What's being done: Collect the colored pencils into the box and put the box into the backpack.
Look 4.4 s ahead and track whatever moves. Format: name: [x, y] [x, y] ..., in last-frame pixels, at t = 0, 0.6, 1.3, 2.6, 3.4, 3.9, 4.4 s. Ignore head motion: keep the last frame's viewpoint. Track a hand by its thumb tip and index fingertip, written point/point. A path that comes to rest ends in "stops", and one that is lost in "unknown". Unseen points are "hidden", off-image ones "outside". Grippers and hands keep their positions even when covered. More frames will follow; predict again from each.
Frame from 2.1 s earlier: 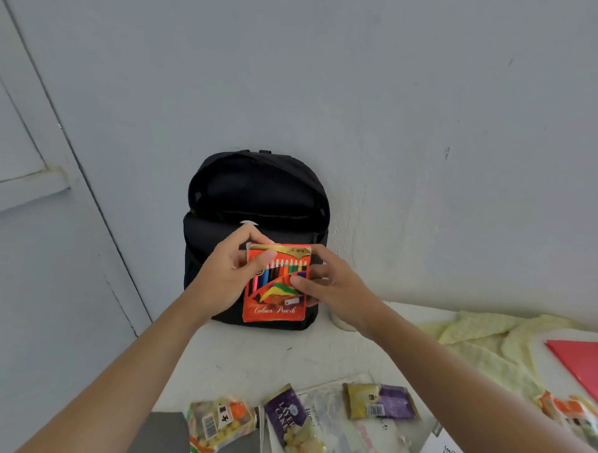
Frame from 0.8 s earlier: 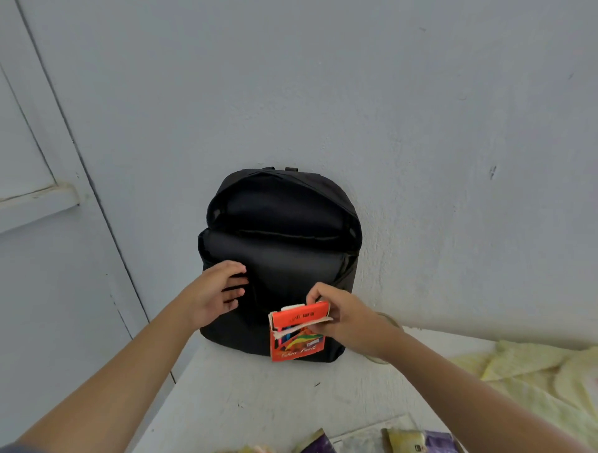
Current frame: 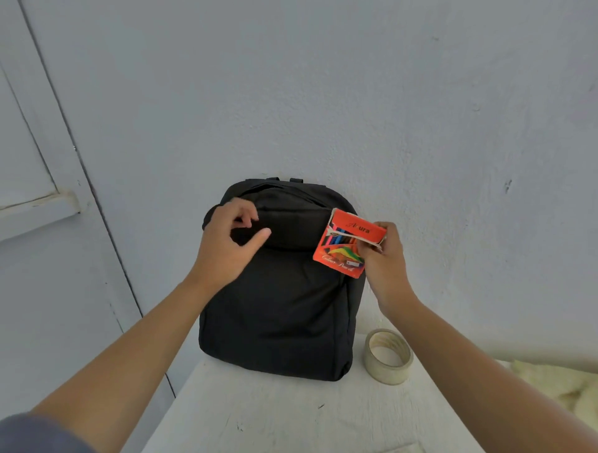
orange colored pencil box: [348, 245] [356, 291] [347, 275] [316, 228] [317, 266] hidden hidden
roll of tape: [388, 357] [388, 357] [388, 357] [388, 357] [388, 357] [388, 357] [374, 315]
left hand: [266, 232]/[258, 221] [314, 233]/[307, 240] [295, 273]/[288, 259] [295, 292]/[297, 275] [301, 268]/[301, 249] [296, 262]/[300, 252] [270, 257]/[264, 250]
right hand: [359, 239]/[364, 229] [368, 267]/[364, 257] [373, 249]/[372, 249] [331, 211]/[340, 211] [335, 264]/[328, 262] [377, 302]/[374, 307] [383, 294]/[374, 286]

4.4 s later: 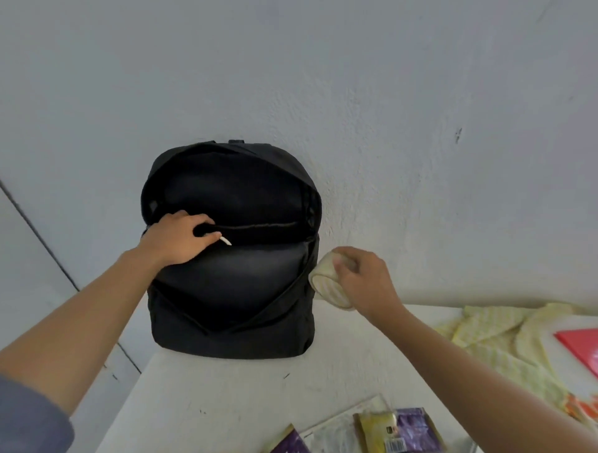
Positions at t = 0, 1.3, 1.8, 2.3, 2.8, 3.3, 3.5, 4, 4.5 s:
orange colored pencil box: hidden hidden hidden hidden [233, 275] [243, 270] [242, 269] [201, 243] [200, 249]
black backpack: [232, 250] [228, 251] [218, 248] [221, 252] [216, 263] [215, 270] [217, 272] [216, 273] [214, 267]
roll of tape: [334, 280] [192, 224] [197, 241] [209, 255] [205, 277] [205, 277] [205, 277] [205, 277] hidden
left hand: [219, 232]/[214, 225] [201, 250]/[208, 242] [194, 263]/[204, 260] [200, 272]/[211, 270] [202, 294]/[205, 295] [217, 302]/[209, 303] [220, 301]/[211, 303] [217, 296]/[205, 297] [213, 276]/[207, 280]
right hand: [339, 258]/[331, 251] [193, 227]/[191, 202] [211, 242]/[212, 236] [219, 266]/[218, 254] [231, 261]/[223, 253] [260, 262]/[243, 239] [260, 257]/[253, 261] [218, 220]/[206, 214] [205, 234]/[203, 225]

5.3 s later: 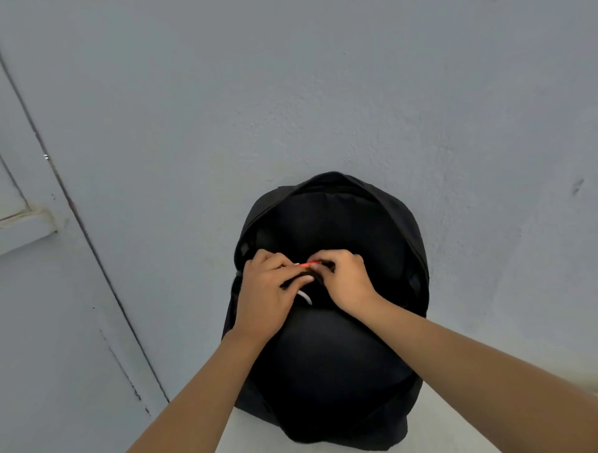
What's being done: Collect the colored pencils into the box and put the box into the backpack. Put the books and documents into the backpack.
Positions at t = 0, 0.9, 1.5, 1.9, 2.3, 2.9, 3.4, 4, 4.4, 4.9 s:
black backpack: [327, 311] [322, 311] [336, 327] stops
left hand: [310, 273]/[306, 267] [294, 275]/[297, 268] [345, 390]/[350, 329] outside outside outside outside outside outside outside
right hand: [313, 264]/[307, 265] [319, 284]/[312, 287] [420, 408]/[400, 354] outside outside outside outside outside outside outside

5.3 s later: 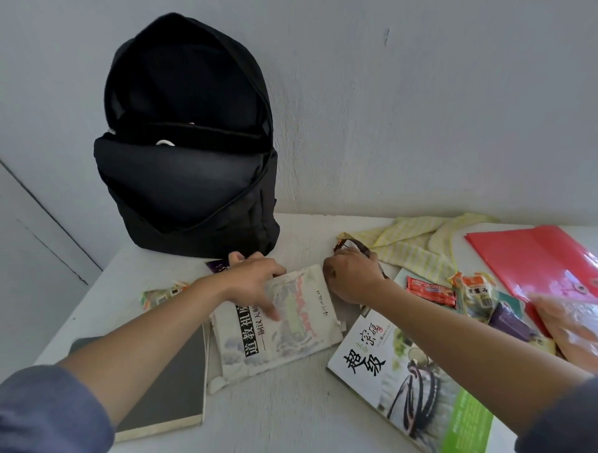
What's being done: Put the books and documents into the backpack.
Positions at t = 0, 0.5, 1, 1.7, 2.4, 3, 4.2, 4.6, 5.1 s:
black backpack: [188, 143] [188, 143] [188, 143] [188, 143] [201, 167] [197, 160] [196, 162] [195, 149] [195, 149]
worn white book with black title band: [278, 322] [280, 232] [248, 129] [171, 64] [183, 65] [192, 101] [215, 118] hidden hidden
left hand: [286, 317]/[279, 290] [273, 227]/[283, 210] [210, 113]/[213, 93] [124, 70]/[128, 59] [199, 133]/[206, 116] [170, 92]/[166, 70] [201, 119]/[214, 115] [216, 158]/[227, 158] [297, 280]/[304, 285]
right hand: [327, 269]/[328, 273] [330, 172]/[286, 205] [294, 173]/[296, 155] [227, 100]/[233, 92] [243, 70]/[228, 56] [232, 108]/[228, 108] [247, 134]/[242, 124] [262, 150]/[251, 152] [316, 226]/[307, 229]

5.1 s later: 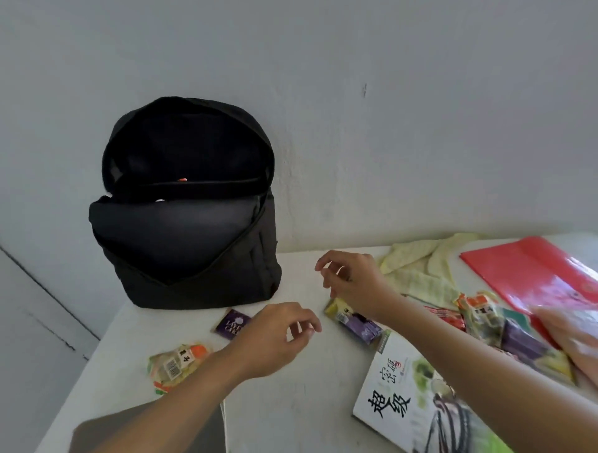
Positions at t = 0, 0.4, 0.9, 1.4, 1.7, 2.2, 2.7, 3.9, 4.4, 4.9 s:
black backpack: [188, 205] [188, 205] [188, 205] [188, 205] [188, 205] [188, 205] [188, 205] [201, 215] [195, 214] [196, 216]
white and green book: [435, 411] [435, 411] [440, 420] [453, 412] [462, 389] [447, 271] [347, 214] [189, 99] [184, 154] [192, 175]
left hand: [315, 327]/[322, 331] [413, 364]/[397, 345] [426, 409]/[379, 342] [437, 399]/[394, 352] [432, 347]/[411, 319] [409, 271]/[417, 262] [296, 201]/[311, 195] [219, 193]/[218, 181] [214, 189]/[207, 202] [206, 189]/[210, 196]
right hand: [327, 270]/[318, 274] [412, 330]/[405, 318] [419, 374]/[423, 351] [423, 359]/[418, 343] [436, 323]/[429, 319] [464, 234]/[448, 237] [360, 218]/[346, 206] [214, 107]/[219, 95] [204, 155]/[208, 147] [224, 180]/[208, 138]

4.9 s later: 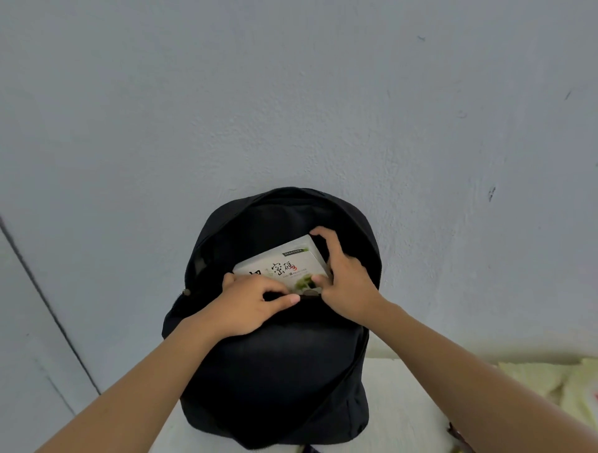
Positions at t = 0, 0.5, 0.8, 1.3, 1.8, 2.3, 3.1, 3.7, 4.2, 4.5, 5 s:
black backpack: [278, 318] [279, 316] [276, 320] [281, 315] [281, 315] [299, 336] [299, 336] [299, 336] [299, 336] [299, 336] [280, 312]
white and green book: [285, 273] [306, 278] [314, 278] [307, 287] [312, 286] [319, 275] stops
gray notebook: outside outside outside outside outside outside outside [294, 394] [324, 253] [335, 175] [321, 208]
left hand: [298, 291]/[296, 294] [296, 287]/[295, 285] [293, 288]/[292, 288] [296, 299]/[288, 298] [295, 281]/[302, 270] [282, 349]/[296, 339] outside [234, 326]/[235, 310] [281, 259]/[289, 224] [284, 189]/[284, 174] [300, 271]/[292, 261]
right hand: [315, 278]/[309, 232] [327, 272]/[336, 262] [338, 271]/[343, 262] [335, 279]/[326, 275] [343, 306]/[325, 265] [324, 334]/[319, 323] outside [359, 358]/[354, 347] [352, 304]/[355, 273] [346, 192]/[353, 170] [341, 216]/[344, 202]

